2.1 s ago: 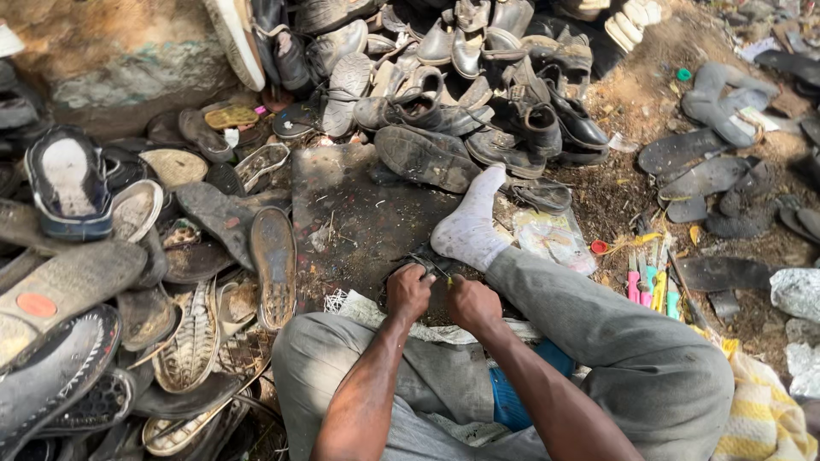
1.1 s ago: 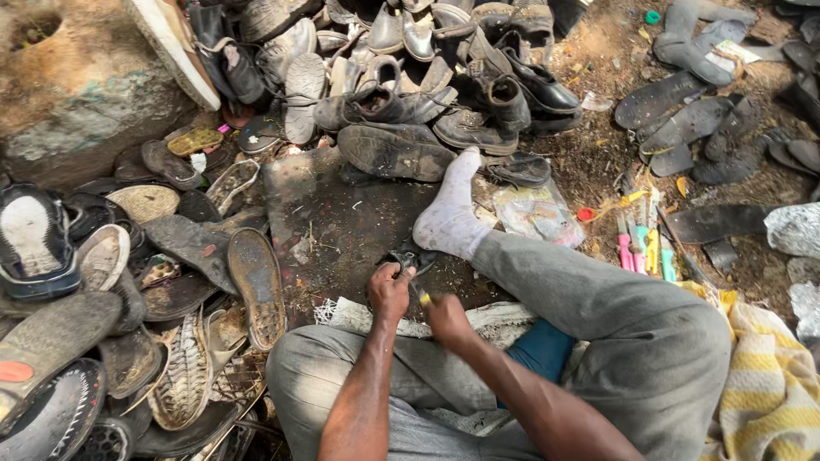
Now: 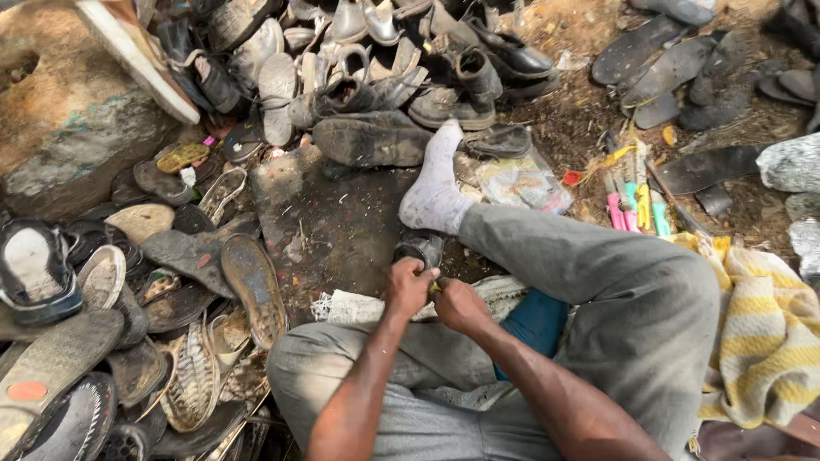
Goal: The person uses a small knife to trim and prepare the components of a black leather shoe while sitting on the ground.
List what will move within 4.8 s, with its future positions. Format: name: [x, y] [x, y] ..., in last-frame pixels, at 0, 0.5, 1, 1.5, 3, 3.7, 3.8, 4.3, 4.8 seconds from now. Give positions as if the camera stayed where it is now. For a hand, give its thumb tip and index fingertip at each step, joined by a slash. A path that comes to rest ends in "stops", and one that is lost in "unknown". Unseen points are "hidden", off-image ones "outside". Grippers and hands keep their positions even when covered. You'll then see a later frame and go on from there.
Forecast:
small knife with yellow handle: [434, 287] [449, 296] [440, 300] [462, 291] [435, 289] [444, 308] [441, 316] [431, 270] [431, 294]
black leather strap shoe: [418, 252] [434, 256] [438, 254] [451, 255] [400, 243] [415, 248] [417, 246] [379, 262] [383, 268]
left hand: [436, 269]/[421, 274] [437, 248]/[437, 259] [435, 246]/[443, 246] [442, 274]/[440, 277] [420, 288]/[408, 280] [421, 259]/[427, 260] [414, 259]/[420, 251] [411, 277]/[392, 281] [398, 288]/[387, 302]
right hand: [434, 290]/[435, 293] [451, 305]/[458, 309] [437, 305]/[438, 309] [460, 295]/[467, 299] [441, 301]/[444, 301] [444, 313]/[449, 317] [439, 323]/[445, 325] [443, 282]/[437, 262] [439, 297]/[442, 301]

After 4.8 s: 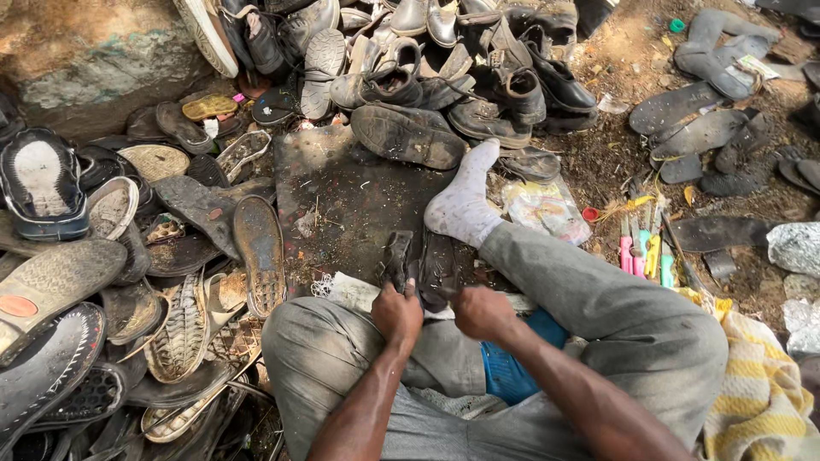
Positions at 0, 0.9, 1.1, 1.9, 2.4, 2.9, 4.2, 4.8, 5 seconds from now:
small knife with yellow handle: [446, 293] [470, 303] [465, 297] [481, 271] [483, 271] [467, 281] [480, 284] [466, 288] [468, 290]
black leather strap shoe: [401, 259] [421, 248] [404, 239] hidden hidden hidden hidden hidden hidden
small black shoe sole: [438, 271] [438, 271] [438, 271] [453, 281] [323, 251] hidden hidden hidden hidden
large dusty leather shoe: [407, 136] [407, 136] [407, 136] [407, 136] [407, 136] [418, 133] [405, 250] [403, 254] [418, 261]
left hand: [412, 281]/[397, 293] [459, 292]/[424, 256] [414, 277]/[405, 260] [457, 250]/[426, 238] [299, 277]/[295, 286] [381, 99]/[356, 121] [406, 261]/[371, 249] [410, 254]/[408, 252] [399, 295]/[403, 284]
right hand: [454, 298]/[454, 303] [478, 314]/[470, 294] [473, 310]/[468, 289] [493, 291]/[490, 274] [495, 295]/[492, 276] [478, 302]/[477, 284] [490, 309]/[491, 288] [475, 307]/[477, 285] [475, 306]/[476, 284]

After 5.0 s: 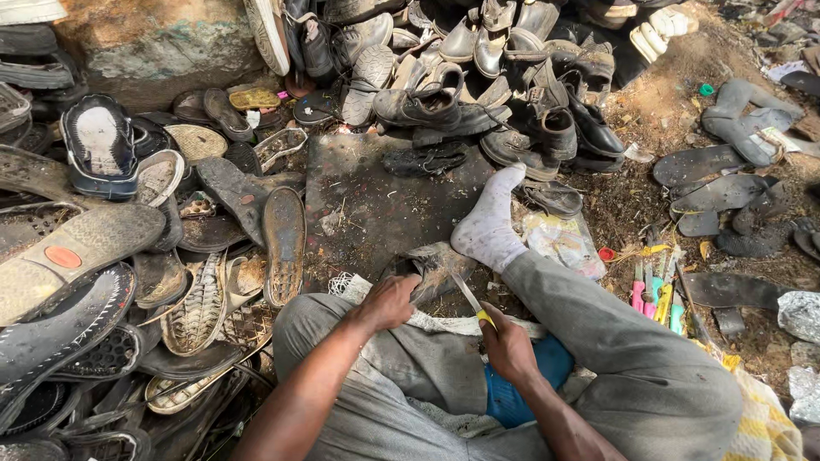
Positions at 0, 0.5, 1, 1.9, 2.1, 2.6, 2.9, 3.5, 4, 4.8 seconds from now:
small knife with yellow handle: [474, 303] [423, 295] [428, 324] [415, 312] [431, 300] [472, 298] [472, 294] [467, 320] [469, 326] [480, 321]
large dusty leather shoe: [427, 271] [419, 271] [424, 270] [422, 276] [437, 265] [447, 262] [458, 261] [451, 263] [456, 270] [466, 277]
left hand: [405, 303]/[411, 292] [407, 295]/[407, 299] [412, 291]/[407, 290] [401, 293]/[400, 291] [411, 273]/[411, 270] [448, 302]/[452, 272] [459, 298]/[448, 282] [464, 287]/[453, 289] [477, 286]/[463, 291] [484, 281]/[483, 287]
right hand: [480, 319]/[483, 299] [439, 315]/[423, 285] [450, 351]/[439, 328] [419, 320]/[415, 303] [439, 313]/[432, 295] [479, 317]/[474, 293] [478, 308]/[474, 287] [474, 328]/[470, 331] [470, 338]/[468, 341] [482, 321]/[483, 314]

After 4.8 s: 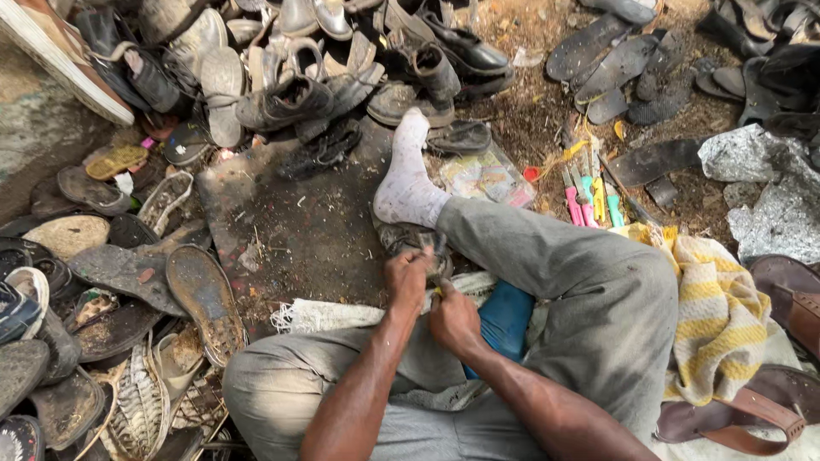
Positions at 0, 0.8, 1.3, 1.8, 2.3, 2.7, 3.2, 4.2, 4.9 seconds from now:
small knife with yellow handle: [437, 292] [433, 286] [435, 268] [412, 278] [407, 303] [409, 279] [401, 306] [418, 302] [437, 314]
large dusty leather shoe: [414, 250] [418, 244] [394, 265] [366, 269] [360, 247] [374, 247] [375, 263] [387, 257] [403, 262]
left hand: [429, 250]/[431, 255] [411, 273]/[412, 254] [415, 253]/[414, 265] [388, 243]/[386, 255] [366, 247]/[372, 251] [397, 243]/[388, 240] [353, 243]/[356, 240] [405, 267]/[389, 290] [409, 265]/[406, 285]
right hand: [438, 292]/[439, 283] [431, 298]/[433, 291] [438, 279]/[437, 272] [422, 291]/[416, 274] [414, 312]/[412, 296] [409, 284]/[409, 271] [401, 312]/[400, 301] [412, 308]/[418, 307] [435, 320]/[435, 328]

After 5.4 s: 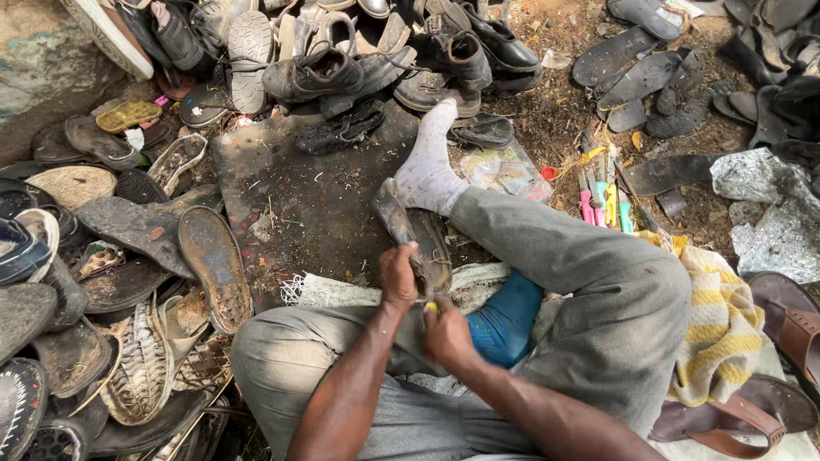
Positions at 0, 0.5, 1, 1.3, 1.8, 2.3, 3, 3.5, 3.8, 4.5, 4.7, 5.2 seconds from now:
small knife with yellow handle: [429, 302] [407, 329] [400, 306] [409, 241] [405, 284] [399, 323] [437, 232] [452, 218] [422, 238] [413, 240] [412, 248] [436, 214]
large dusty leather shoe: [410, 239] [365, 243] [364, 236] [378, 259] [358, 270] [244, 293] hidden hidden hidden hidden hidden hidden
worn brown shoe sole: hidden [402, 253] [402, 253] [402, 253] [402, 253] [402, 253] [402, 253] [305, 262] [210, 262] outside stops
small crumpled black shoe: [341, 129] [341, 129] [341, 129] [341, 129] [341, 129] [341, 129] [341, 129] [341, 129] [341, 129] [322, 187] [328, 182] [334, 169]
left hand: [409, 247]/[415, 264] [358, 251]/[359, 255] [392, 223]/[382, 189] [387, 227]/[371, 227] [368, 242]/[360, 249] [237, 253]/[239, 266] [386, 229]/[362, 225] [286, 286]/[288, 284] [292, 198]/[283, 183] [331, 232]/[328, 222] [361, 178]/[307, 193] [335, 222]/[329, 199]
right hand: [425, 298]/[431, 293] [413, 339]/[414, 335] [409, 325]/[402, 307] [422, 258]/[418, 236] [417, 292]/[405, 270] [419, 329]/[407, 319] [446, 256]/[445, 237] [460, 240]/[457, 218] [438, 261]/[433, 241] [429, 265]/[423, 248] [426, 270]/[423, 251] [448, 244]/[447, 223]

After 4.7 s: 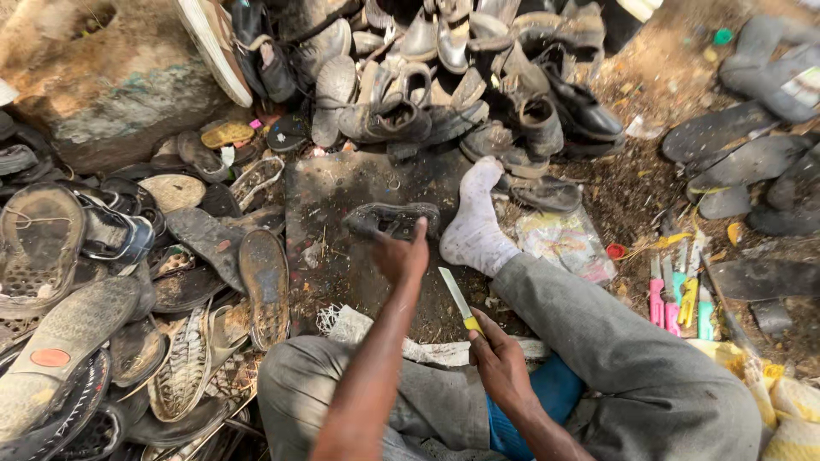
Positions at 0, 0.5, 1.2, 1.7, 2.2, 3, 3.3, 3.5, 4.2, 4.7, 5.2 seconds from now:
small knife with yellow handle: [461, 305] [492, 274] [454, 306] [426, 281] [427, 290] [409, 308] [421, 329] [429, 334] [446, 331] [446, 346] [454, 359]
small crumpled black shoe: [392, 222] [400, 209] [401, 255] [404, 263] [418, 260] [420, 260] [411, 273] [415, 273] [432, 283] [437, 293] [442, 296]
left hand: [423, 223]/[371, 230] [391, 261]/[390, 237] [407, 271]/[397, 261] [415, 275]/[406, 273] [414, 277]/[405, 274] [412, 272]/[403, 273] [410, 269]/[407, 271] [418, 292]/[405, 283] [444, 306]/[437, 311] [444, 296]/[440, 299] [418, 296]/[418, 297]
right hand: [472, 332]/[472, 309] [499, 309]/[501, 285] [467, 348]/[471, 316] [436, 301]/[431, 278] [436, 304]/[433, 284] [419, 327]/[418, 308] [426, 341]/[428, 320] [433, 346]/[434, 325] [447, 341]/[446, 322] [448, 367]/[450, 348] [450, 376]/[457, 358]

